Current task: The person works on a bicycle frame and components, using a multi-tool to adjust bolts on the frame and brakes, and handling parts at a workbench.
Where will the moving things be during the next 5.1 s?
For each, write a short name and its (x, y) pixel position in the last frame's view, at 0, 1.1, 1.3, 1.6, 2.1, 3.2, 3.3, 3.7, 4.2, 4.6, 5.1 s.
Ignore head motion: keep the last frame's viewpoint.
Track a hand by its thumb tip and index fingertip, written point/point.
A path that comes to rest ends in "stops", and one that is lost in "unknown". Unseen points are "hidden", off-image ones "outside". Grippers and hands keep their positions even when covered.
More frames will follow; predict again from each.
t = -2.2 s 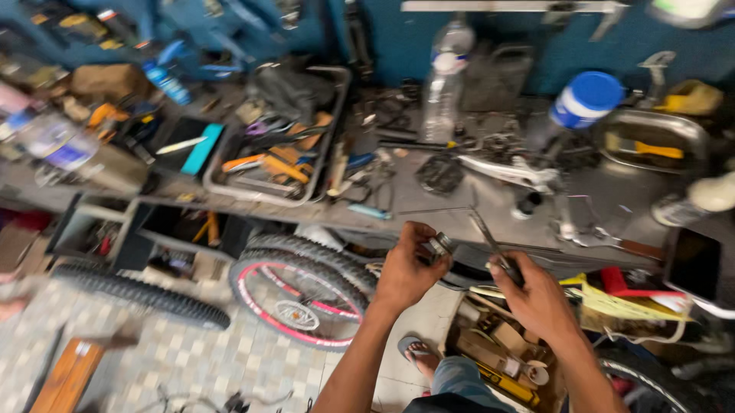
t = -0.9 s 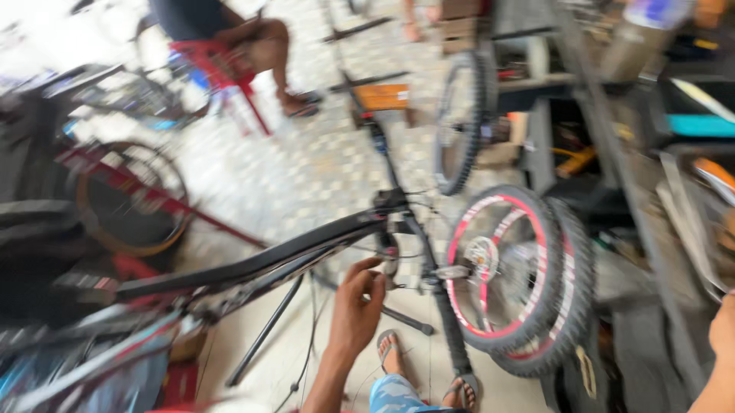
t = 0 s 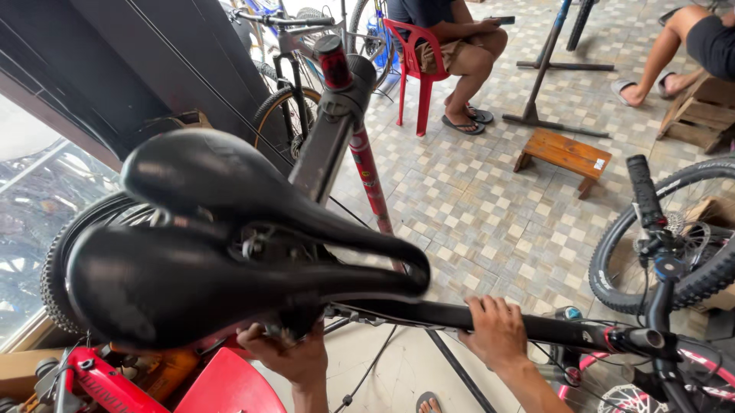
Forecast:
black bicycle frame: (402, 312) (417, 196) (421, 194) (420, 204) (420, 203) (414, 248) stops
red bike repair stand: (370, 184) (360, 115) (364, 113) (372, 138) (384, 129) (394, 214) stops
left hand: (317, 310)/(266, 322) (367, 158)/(359, 146) (371, 156)/(365, 148) (379, 165)/(367, 158) (393, 164)/(381, 149) outside outside outside outside outside outside
right hand: (458, 333)/(467, 297) (474, 189)/(470, 172) (476, 184)/(475, 172) (476, 197)/(475, 172) (472, 194)/(474, 168) outside outside outside outside outside outside

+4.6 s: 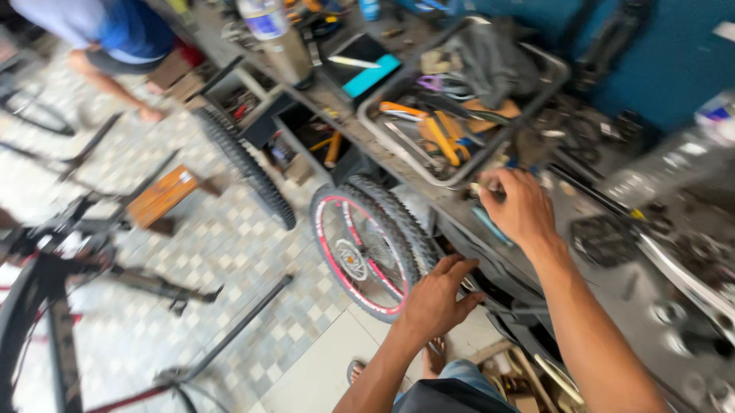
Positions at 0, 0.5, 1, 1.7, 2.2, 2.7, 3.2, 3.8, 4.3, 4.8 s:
yellow folding hex key multi-tool: (442, 138) (467, 134) (262, 261) outside outside outside outside outside outside outside
left hand: (481, 298)/(474, 259) (393, 298)/(382, 278) (274, 347)/(243, 325) outside outside outside outside outside outside outside
right hand: (480, 191)/(488, 177) (460, 142)/(483, 123) (264, 292)/(248, 265) outside outside outside outside outside outside outside

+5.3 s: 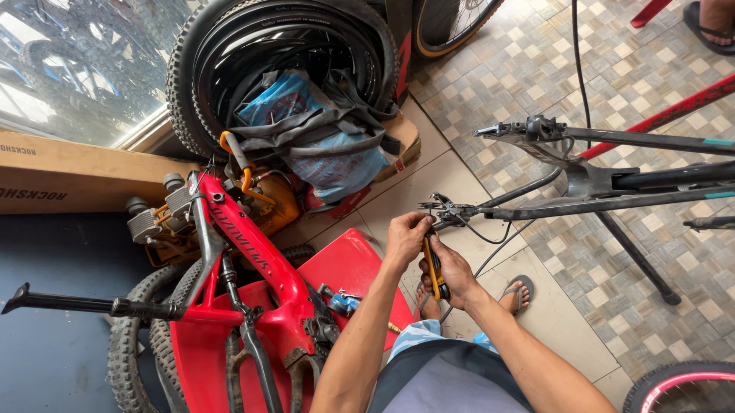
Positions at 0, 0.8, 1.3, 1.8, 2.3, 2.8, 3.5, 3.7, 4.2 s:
yellow folding hex key multi-tool: (434, 267) (437, 266) (436, 269) (433, 271) (425, 256) (431, 267) (432, 258) (432, 262) (439, 255)
left hand: (429, 217)/(432, 219) (419, 215)/(414, 208) (426, 210)/(426, 203) (426, 210)/(425, 213) (427, 210)/(423, 214) (425, 211)/(427, 204) (429, 223)/(440, 224) (426, 217)/(437, 223) (447, 235)/(429, 237)
right hand: (436, 236)/(421, 252) (437, 236)/(423, 256) (438, 239)/(422, 254) (425, 248)/(416, 251) (414, 253)/(421, 249) (426, 258)/(422, 251) (465, 240)/(435, 255) (451, 252)/(425, 265) (424, 264)/(441, 262)

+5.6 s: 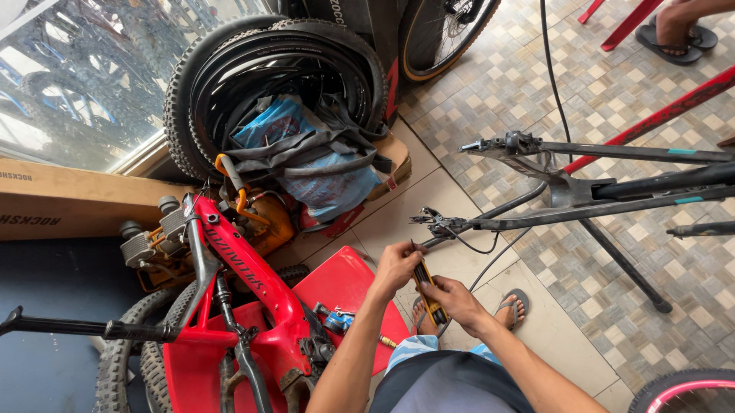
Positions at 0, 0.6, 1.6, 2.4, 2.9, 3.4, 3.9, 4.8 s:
yellow folding hex key multi-tool: (428, 293) (477, 224) (456, 252) (450, 256) (449, 256) (444, 254) (447, 261) (459, 234)
left hand: (422, 252)/(427, 252) (433, 237)/(430, 221) (439, 265)/(434, 256) (430, 259)/(429, 251) (406, 249)/(405, 275) (404, 260)/(409, 270) (409, 261)/(407, 276) (450, 259)/(446, 256)
right hand: (424, 283)/(421, 293) (484, 241)/(465, 213) (467, 260)/(444, 240) (466, 263)/(453, 254) (469, 265)/(457, 256) (452, 263)/(440, 252) (449, 277)/(446, 262) (450, 227)/(451, 235)

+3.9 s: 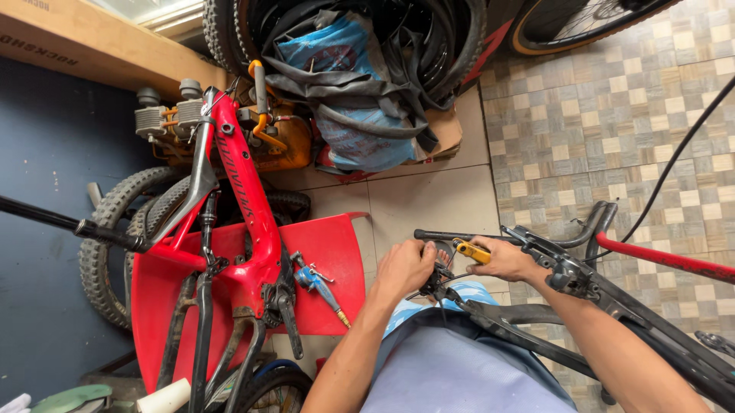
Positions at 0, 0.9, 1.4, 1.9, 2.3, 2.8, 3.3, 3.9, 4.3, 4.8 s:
yellow folding hex key multi-tool: (472, 251) (496, 229) (479, 208) (479, 220) (486, 228) (472, 224) (479, 211) stops
left hand: (435, 245)/(426, 257) (477, 252)/(473, 247) (466, 237)/(455, 242) (429, 229)/(434, 255) (425, 232)/(429, 252) (457, 236)/(444, 230) (475, 241)/(462, 233) (479, 245)/(461, 234) (480, 240)/(471, 237) (483, 240)/(473, 235)
right hand: (468, 269)/(471, 252) (490, 218)/(487, 226) (456, 197)/(466, 203) (464, 198)/(472, 205) (481, 200)/(483, 208) (485, 195)/(467, 195) (468, 195)/(473, 194) (466, 197)/(475, 197) (479, 201)/(472, 193) (475, 195)/(479, 187)

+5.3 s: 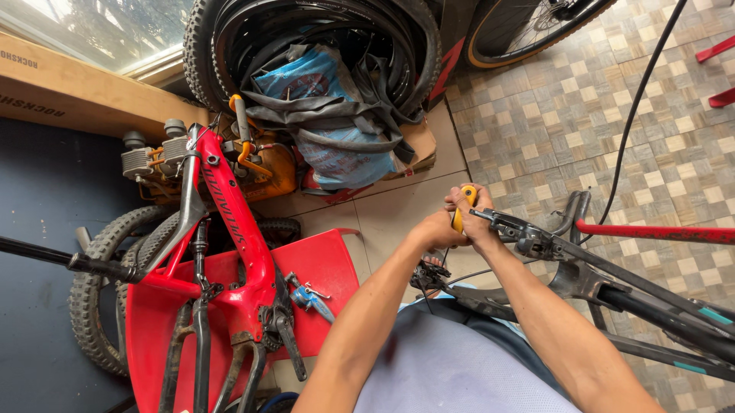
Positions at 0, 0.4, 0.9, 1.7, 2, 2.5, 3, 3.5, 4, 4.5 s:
left hand: (470, 241)/(453, 230) (464, 238)/(443, 224) (467, 234)/(453, 227) (461, 230)/(446, 226) (464, 231)/(444, 220) (460, 234)/(445, 231) (457, 244)/(446, 243) (444, 261)/(443, 256) (441, 262)/(439, 257) (440, 256)/(437, 249)
right hand: (456, 192)/(462, 187) (449, 194)/(465, 187) (458, 186)/(459, 181) (466, 186)/(457, 177) (449, 189)/(456, 180) (451, 191)/(459, 186) (456, 185)/(460, 181) (461, 182)/(469, 181) (459, 181)/(468, 181) (469, 177)/(479, 179)

